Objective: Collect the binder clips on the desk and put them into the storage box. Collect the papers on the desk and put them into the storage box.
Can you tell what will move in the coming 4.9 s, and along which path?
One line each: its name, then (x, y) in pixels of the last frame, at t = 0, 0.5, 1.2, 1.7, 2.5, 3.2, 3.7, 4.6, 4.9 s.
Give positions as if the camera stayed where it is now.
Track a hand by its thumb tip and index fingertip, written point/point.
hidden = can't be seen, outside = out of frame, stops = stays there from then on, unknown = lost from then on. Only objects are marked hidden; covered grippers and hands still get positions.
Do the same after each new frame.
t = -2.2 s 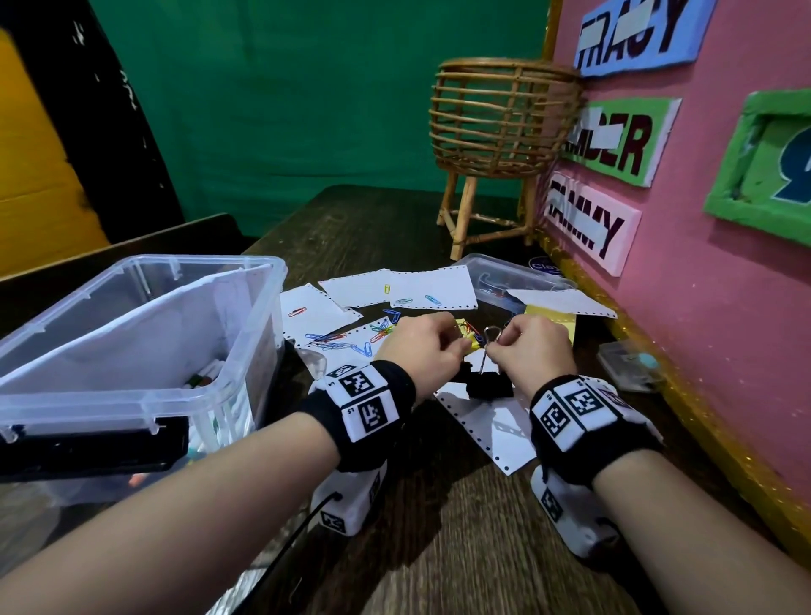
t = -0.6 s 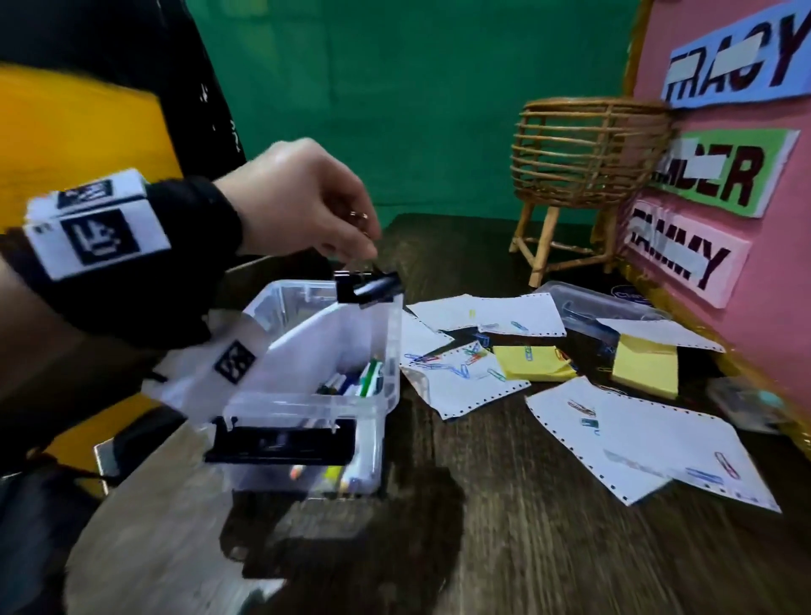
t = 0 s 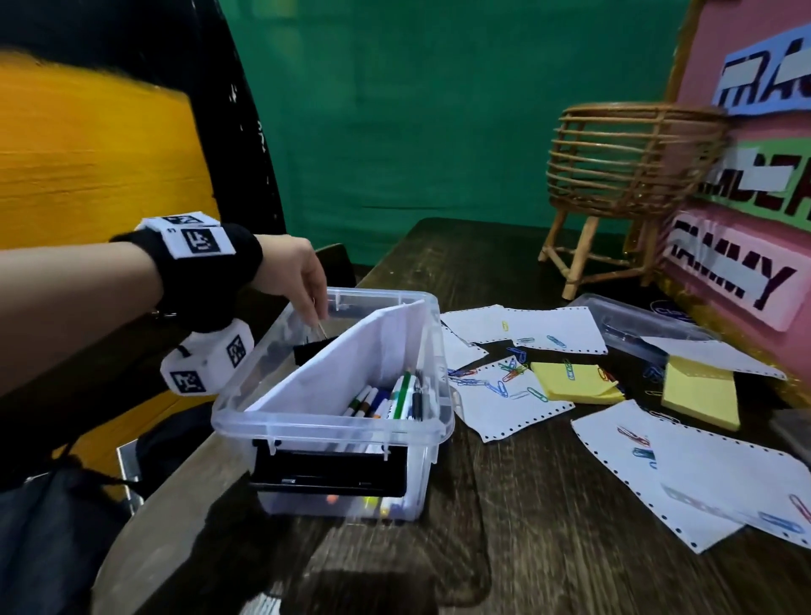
white perforated paper sheet: (504, 398) (504, 398) (504, 398) (504, 398) (568, 409) (606, 376) (695, 388) (760, 443) (696, 408)
pair of white perforated paper sheets: (691, 472) (691, 472) (691, 472) (691, 472) (686, 463) (696, 423) (706, 415) (742, 434) (708, 378)

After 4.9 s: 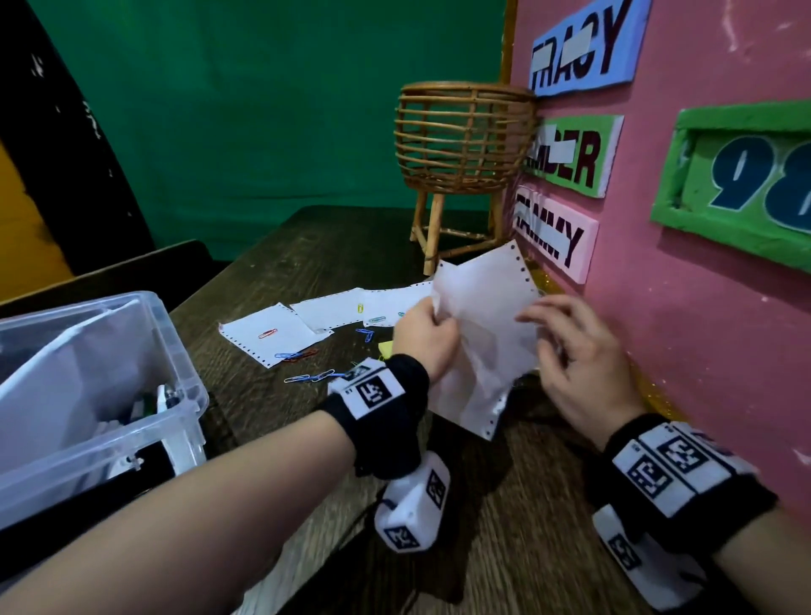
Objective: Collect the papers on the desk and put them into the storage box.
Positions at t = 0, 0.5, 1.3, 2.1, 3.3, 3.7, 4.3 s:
white perforated paper sheet: (466, 361) (480, 351) hidden hidden hidden hidden hidden
pair of white perforated paper sheets: (488, 332) (492, 338) (524, 385) (581, 270) (491, 330) (488, 331) (481, 327)
long white perforated paper sheet: hidden hidden (533, 309) (491, 329) (545, 313) (544, 315) (537, 313)
white perforated paper sheet: (395, 303) (395, 303) (395, 303) (395, 303) (395, 303) (395, 303) (412, 311)
left hand: (454, 317)/(457, 321) (461, 316)/(458, 291) (491, 337)/(510, 323) (489, 264)/(511, 255) (391, 341)/(371, 333) (393, 335)/(368, 332) (397, 329)/(370, 333)
right hand: (540, 333)/(518, 314) (516, 341)/(505, 324) (563, 354)/(580, 262) (527, 310)/(569, 276) (556, 332)/(540, 303) stops

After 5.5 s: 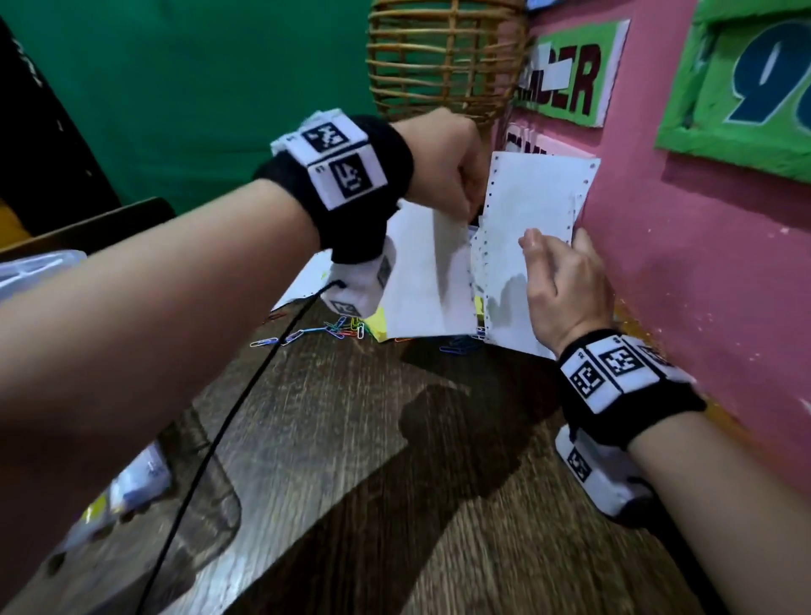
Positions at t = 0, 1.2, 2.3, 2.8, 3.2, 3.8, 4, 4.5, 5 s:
pair of white perforated paper sheets: (479, 264) (439, 279) hidden hidden hidden hidden hidden (505, 333) (448, 344)
long white perforated paper sheet: (530, 241) (499, 188) (494, 215) (529, 201) (523, 204) (515, 199) (537, 202) (541, 214) hidden
white perforated paper sheet: (428, 276) (492, 263) (467, 213) hidden hidden hidden hidden hidden hidden
white perforated paper sheet: hidden (345, 275) (441, 300) (462, 271) (460, 276) (475, 300) (485, 298) hidden hidden
white perforated paper sheet: (305, 280) (305, 280) (305, 280) (252, 287) (328, 292) (329, 260) (363, 230) (397, 304) (358, 369)
left hand: (464, 203)/(475, 207) (326, 300)/(317, 295) (341, 225)/(348, 211) (257, 300)/(225, 291) (329, 309)/(291, 304) (304, 283)/(294, 276) (327, 267)/(337, 223) (411, 324)/(403, 311) (395, 297)/(376, 276)
right hand: (529, 230)/(520, 238) (526, 269)/(489, 259) (491, 271)/(488, 272) (515, 256)/(513, 251) (516, 261)/(510, 254) (521, 263)/(517, 208) (539, 262)/(580, 171) (532, 268)/(560, 217) (459, 328)/(460, 272)

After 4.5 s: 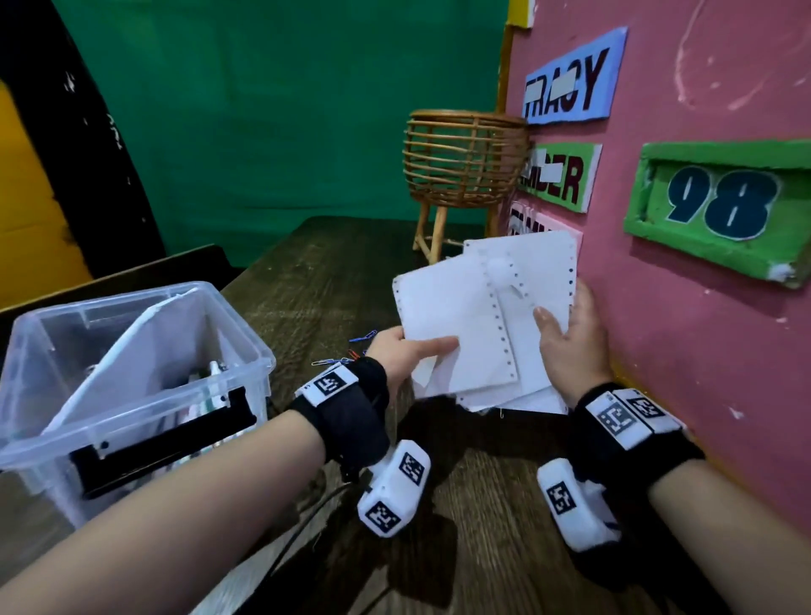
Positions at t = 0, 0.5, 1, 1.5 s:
pair of white perforated paper sheets: (520, 355) (481, 359) (478, 359) (459, 361)
white perforated paper sheet: (454, 325) (431, 363) (439, 362) (449, 359)
left hand: (454, 345)/(445, 337) (447, 323)/(433, 308) (452, 322)/(441, 305) (431, 286)/(437, 299)
right hand: (539, 308)/(558, 275) (487, 349)/(488, 310) (496, 369)/(487, 351) (482, 363)/(482, 318)

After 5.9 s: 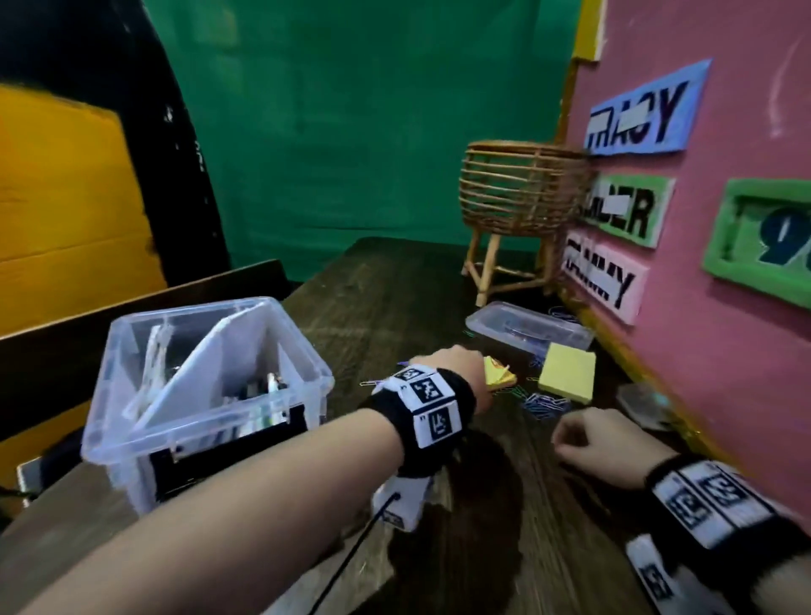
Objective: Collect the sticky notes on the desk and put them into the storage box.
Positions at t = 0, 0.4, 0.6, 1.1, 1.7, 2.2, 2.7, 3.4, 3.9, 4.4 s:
yellow sticky note pad: (498, 373) (498, 373) (498, 373) (496, 361) (505, 315) (557, 364) (562, 341) (500, 334) (372, 295) hidden
yellow sticky note pad: (568, 372) (568, 372) (568, 372) (567, 369) (560, 367) (583, 345) (581, 366) (509, 298) (418, 288) hidden
right hand: (555, 451)/(556, 459) (559, 418)/(576, 406) (557, 402)/(538, 408) (571, 383)/(586, 376) (559, 386)/(574, 396) (600, 350)/(622, 348) (593, 376)/(615, 359) (529, 301)/(527, 307) (416, 306)/(444, 245) unknown

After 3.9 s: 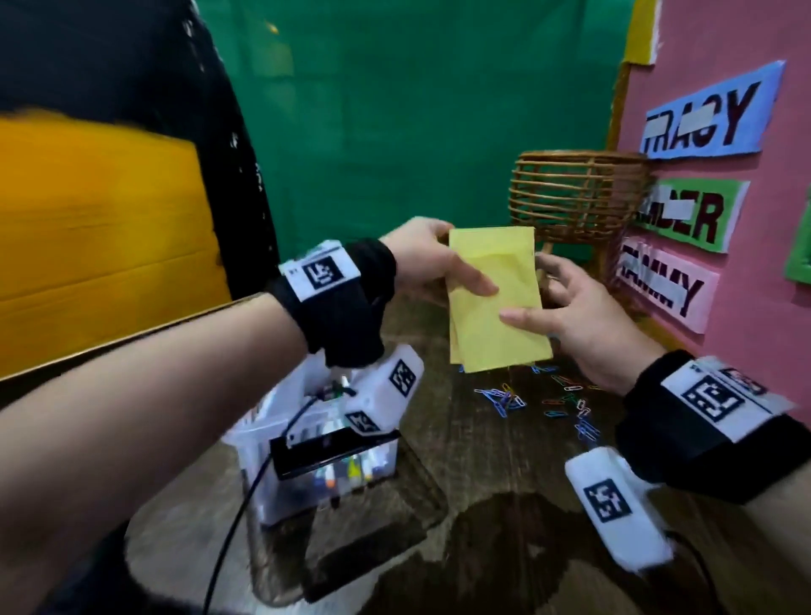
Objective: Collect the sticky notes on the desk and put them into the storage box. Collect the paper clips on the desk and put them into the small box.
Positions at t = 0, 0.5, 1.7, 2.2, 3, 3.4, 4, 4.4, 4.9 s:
yellow sticky note pad: (488, 304) hidden hidden (278, 333) (278, 333) (278, 333) (278, 333) hidden hidden
yellow sticky note pad: (498, 298) hidden hidden (276, 358) (276, 358) (276, 358) hidden hidden hidden
small clear plastic box: (736, 418) (736, 418) (736, 418) (736, 418) (736, 418) (714, 409) (686, 412) (683, 416) (675, 419)
colored paper clips: (503, 397) (503, 397) (503, 397) (503, 397) (503, 397) (526, 368) (557, 385) (568, 390) (572, 399)

